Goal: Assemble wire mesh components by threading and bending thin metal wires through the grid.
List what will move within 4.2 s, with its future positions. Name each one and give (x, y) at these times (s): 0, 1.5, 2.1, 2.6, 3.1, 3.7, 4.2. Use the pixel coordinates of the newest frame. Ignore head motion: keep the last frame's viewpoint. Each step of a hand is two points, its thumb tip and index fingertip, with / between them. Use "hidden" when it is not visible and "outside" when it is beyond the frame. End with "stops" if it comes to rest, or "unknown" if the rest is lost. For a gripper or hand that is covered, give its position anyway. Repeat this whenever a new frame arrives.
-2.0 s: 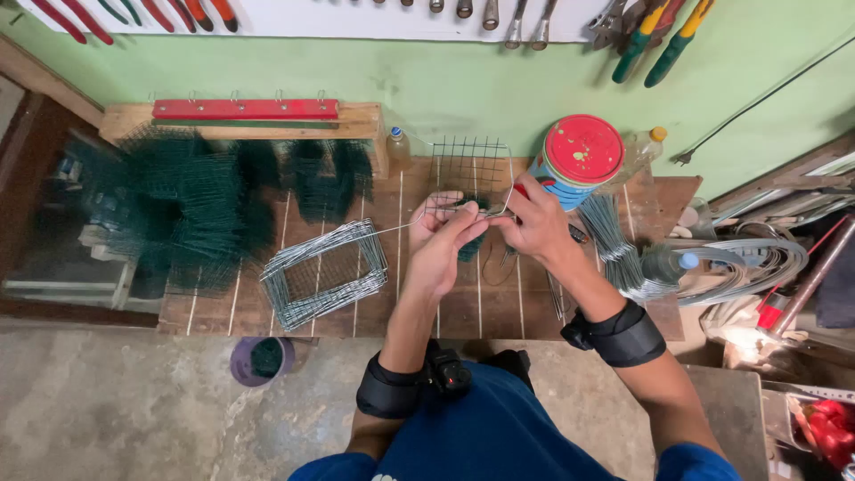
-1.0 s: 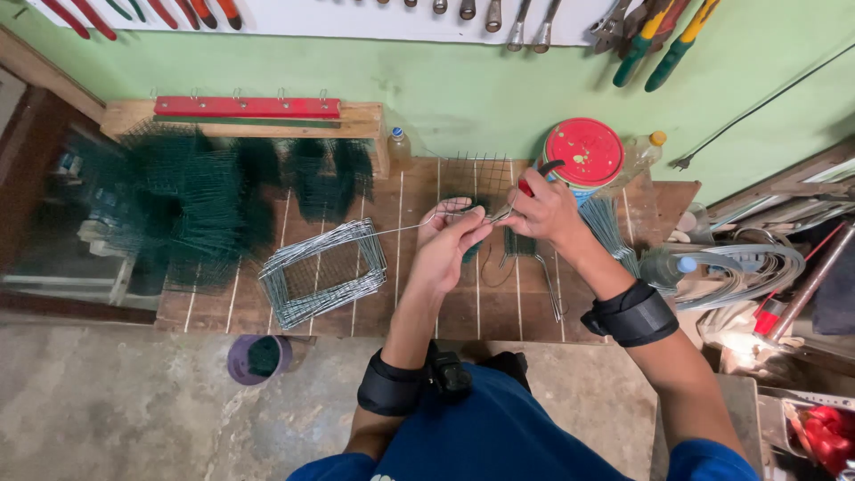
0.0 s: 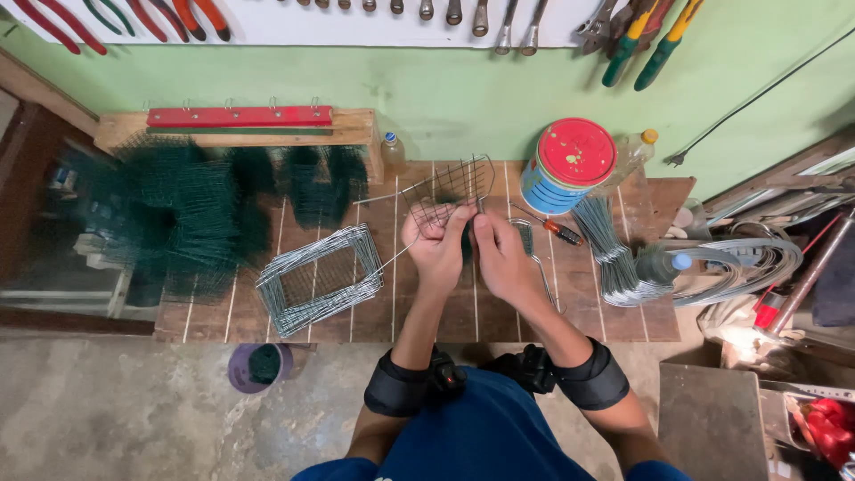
small wire mesh panel: (448, 194) (434, 187) (453, 169) (495, 172) (508, 174) (507, 162) (504, 164)
bent silver wire: (485, 166) (467, 151) (489, 197) (535, 161) (543, 163) (552, 151) (554, 149)
red-handled pliers: (482, 216) (480, 224) (535, 200) (580, 188) (570, 204) (563, 208) (565, 211)
left hand: (463, 211)/(448, 210) (453, 213)/(435, 209) (461, 203)/(449, 195) (490, 205)/(458, 182) (514, 204)/(492, 174) (506, 204)/(489, 187) (510, 207)/(488, 181)
right hand: (480, 218)/(479, 244) (467, 225)/(471, 226) (512, 192)/(504, 185) (553, 176)/(551, 175) (552, 219)/(540, 197) stops

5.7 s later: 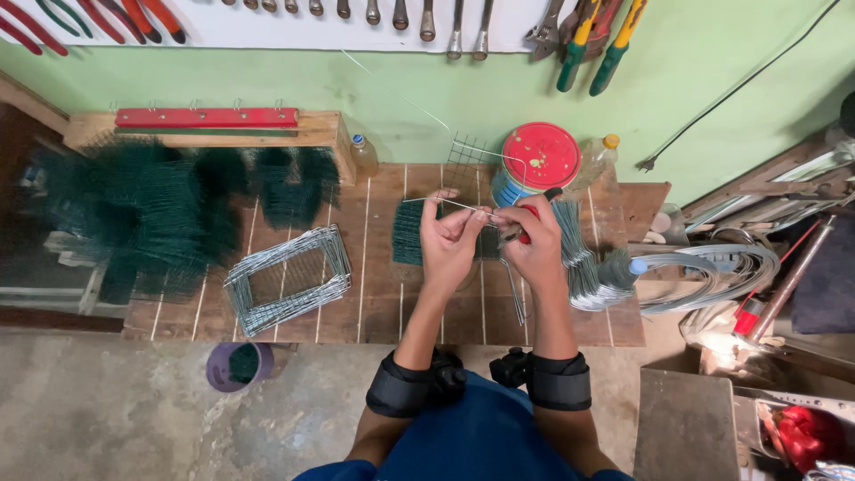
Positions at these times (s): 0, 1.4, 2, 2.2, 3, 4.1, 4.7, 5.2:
small wire mesh panel: (466, 171) (479, 175) (474, 176) (468, 174) (456, 166) (454, 172) (452, 186) (448, 175)
bent silver wire: (521, 164) (537, 156) (519, 156) (512, 154) (500, 150) (494, 154) stops
red-handled pliers: (526, 216) (536, 219) (532, 214) (528, 209) (491, 229) (487, 240) (490, 249) (489, 225)
left hand: (480, 214)/(458, 192) (498, 210)/(478, 204) (496, 211)/(478, 205) (491, 207)/(471, 201) (481, 198)/(459, 196) (478, 199)/(452, 204) (477, 204)/(455, 213) (471, 206)/(448, 208)
right hand: (504, 225)/(500, 213) (514, 208)/(517, 211) (511, 207)/(516, 210) (507, 205)/(507, 206) (497, 214)/(489, 234) (495, 215)/(484, 236) (495, 217)/(484, 247) (487, 225)/(484, 232)

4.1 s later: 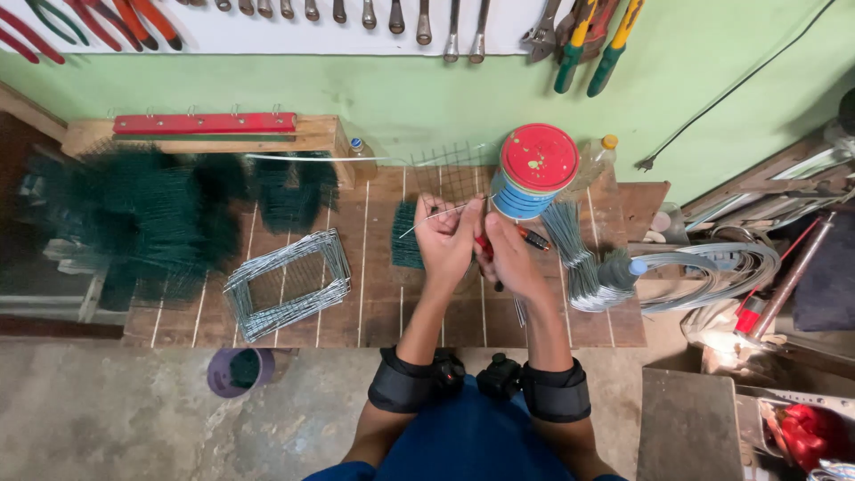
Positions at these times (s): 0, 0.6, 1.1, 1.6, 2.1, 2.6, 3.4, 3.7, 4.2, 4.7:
small wire mesh panel: (450, 176) (449, 190) (444, 179) (454, 180) (459, 189) (461, 189) (464, 198) (460, 197) (448, 193) (450, 202)
bent silver wire: (490, 158) (487, 162) (484, 156) (492, 158) (500, 163) (503, 164) (506, 171) (502, 169) (486, 162) (489, 172)
red-handled pliers: (485, 243) (487, 253) (487, 228) (496, 224) (507, 224) (511, 226) (514, 232) (513, 232) (494, 228) (490, 226)
left hand: (474, 203)/(449, 209) (473, 208)/(452, 217) (467, 210)/(445, 212) (473, 212)/(450, 211) (478, 219)/(467, 196) (478, 219)/(475, 205) (479, 225)/(475, 219) (480, 225)/(474, 218) (477, 220)/(456, 215) (473, 222)/(456, 216)
right hand: (492, 218)/(482, 240) (492, 220)/(482, 250) (484, 229)/(482, 235) (486, 223)/(496, 224) (491, 225)/(498, 211) (494, 228)/(499, 213) (492, 232)/(501, 216) (494, 229)/(503, 222) (490, 224)/(485, 226) (487, 228)/(490, 241)

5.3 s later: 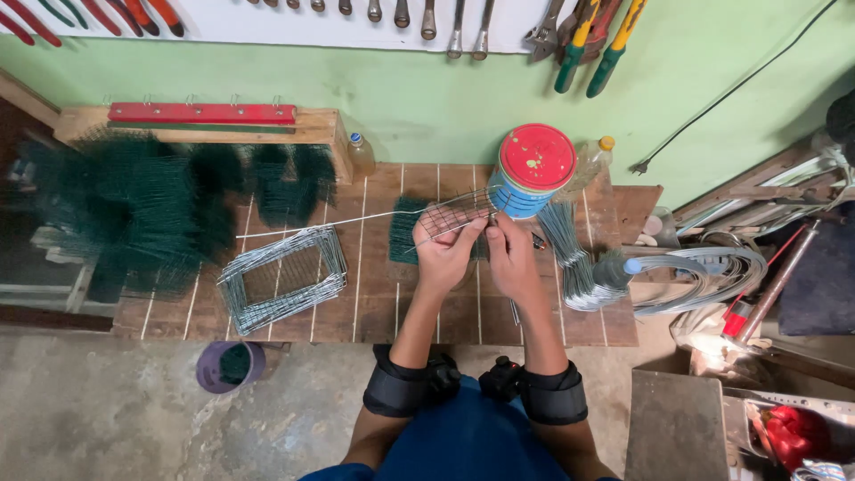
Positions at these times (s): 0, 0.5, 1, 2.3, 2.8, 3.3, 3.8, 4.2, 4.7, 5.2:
small wire mesh panel: (454, 214) (443, 197) (458, 179) (464, 177) (468, 189) (476, 192) (471, 189) (463, 185) stops
bent silver wire: (493, 188) (472, 164) (508, 158) (525, 164) (531, 174) (536, 186) (529, 182) (513, 161) (507, 156) (503, 161)
red-handled pliers: (496, 227) (495, 225) (508, 234) (545, 228) (525, 230) stops
left hand: (479, 222)/(474, 217) (467, 214)/(444, 212) (477, 217)/(465, 204) (488, 217)/(474, 209) (490, 220)/(478, 211) (494, 221)/(483, 217) (492, 216)/(480, 215) (490, 216)/(472, 217) stops
right hand: (490, 226)/(493, 235) (483, 222)/(490, 222) (486, 236)/(499, 233) (522, 225)/(525, 216) (500, 224)/(509, 224) (505, 227)/(510, 226) (503, 220)/(507, 222) (503, 220)/(511, 215) (503, 219)/(504, 212) (500, 216)/(501, 215)

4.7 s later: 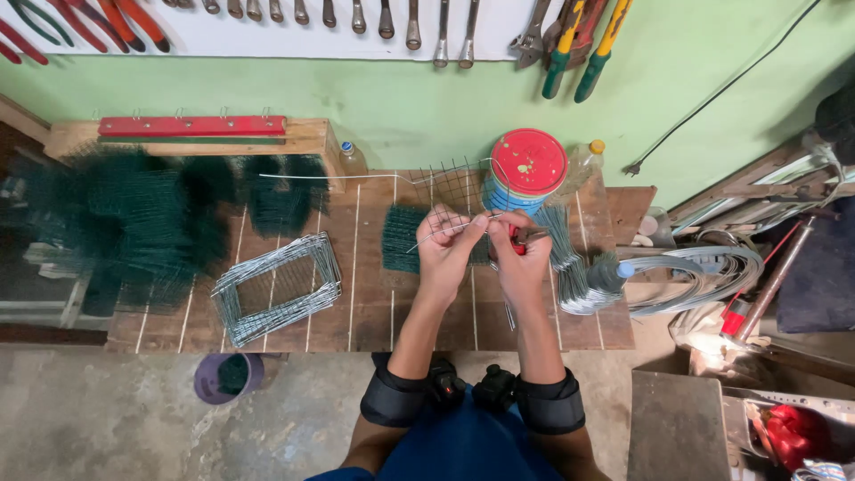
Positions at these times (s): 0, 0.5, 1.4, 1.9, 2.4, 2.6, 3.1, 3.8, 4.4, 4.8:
bent silver wire: (494, 164) (491, 169) (481, 163) (481, 169) (480, 167) (479, 167) (479, 170) (464, 169) (464, 173) (478, 169)
red-handled pliers: (520, 239) (517, 239) (493, 228) (493, 232) (494, 235) (491, 234) (490, 235) (470, 235) (475, 236) (517, 225)
left hand: (480, 219)/(460, 225) (478, 222)/(460, 228) (470, 217)/(453, 219) (472, 219)/(452, 225) (473, 220)/(453, 228) (472, 221)/(453, 231) (472, 219)/(454, 230) (461, 217)/(442, 226) (460, 217)/(446, 226) (458, 217)/(442, 220)
right hand: (492, 226)/(494, 220) (490, 223)/(491, 222) (487, 226)/(486, 214) (482, 225)/(486, 228) (481, 231)/(486, 231) (480, 232)/(483, 235) (479, 232)/(484, 235) (468, 231)/(458, 254) (467, 231)/(462, 244) (501, 218)/(502, 230)

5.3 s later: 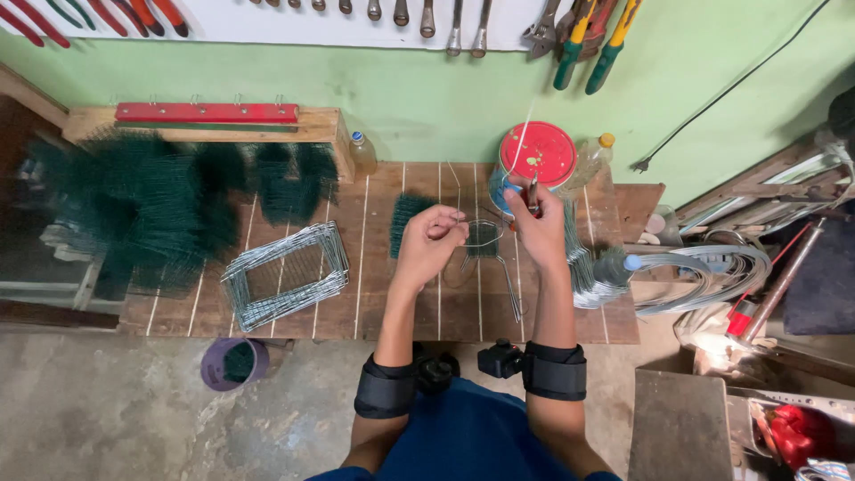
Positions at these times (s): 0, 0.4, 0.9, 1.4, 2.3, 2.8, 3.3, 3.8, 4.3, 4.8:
small wire mesh panel: (461, 224) (424, 219) (396, 168) (387, 152) (383, 155) (381, 157) (382, 159) (377, 159) (385, 163) (393, 174)
bent silver wire: (497, 227) (446, 235) (379, 203) (347, 189) (344, 191) (341, 191) (343, 190) (340, 190) (348, 192) (365, 200)
red-handled pliers: (533, 199) (503, 223) (463, 206) (447, 195) (450, 207) (449, 209) (453, 210) (453, 213) (449, 219) (451, 206)
left hand: (463, 230)/(463, 219) (425, 209)/(418, 199) (397, 193)/(353, 153) (410, 186)/(399, 153) (405, 190)/(394, 155) (406, 190)/(392, 159) (406, 192)/(395, 161) (405, 193)/(391, 161) (411, 199)/(397, 165) (413, 198)/(405, 175)
right hand: (509, 192)/(509, 184) (491, 205)/(487, 222) (455, 184)/(448, 194) (436, 179)/(431, 190) (436, 191)/(433, 198) (438, 191)/(433, 200) (440, 193)/(433, 195) (433, 198)/(433, 199) (424, 202)/(427, 195) (428, 195)/(428, 202)

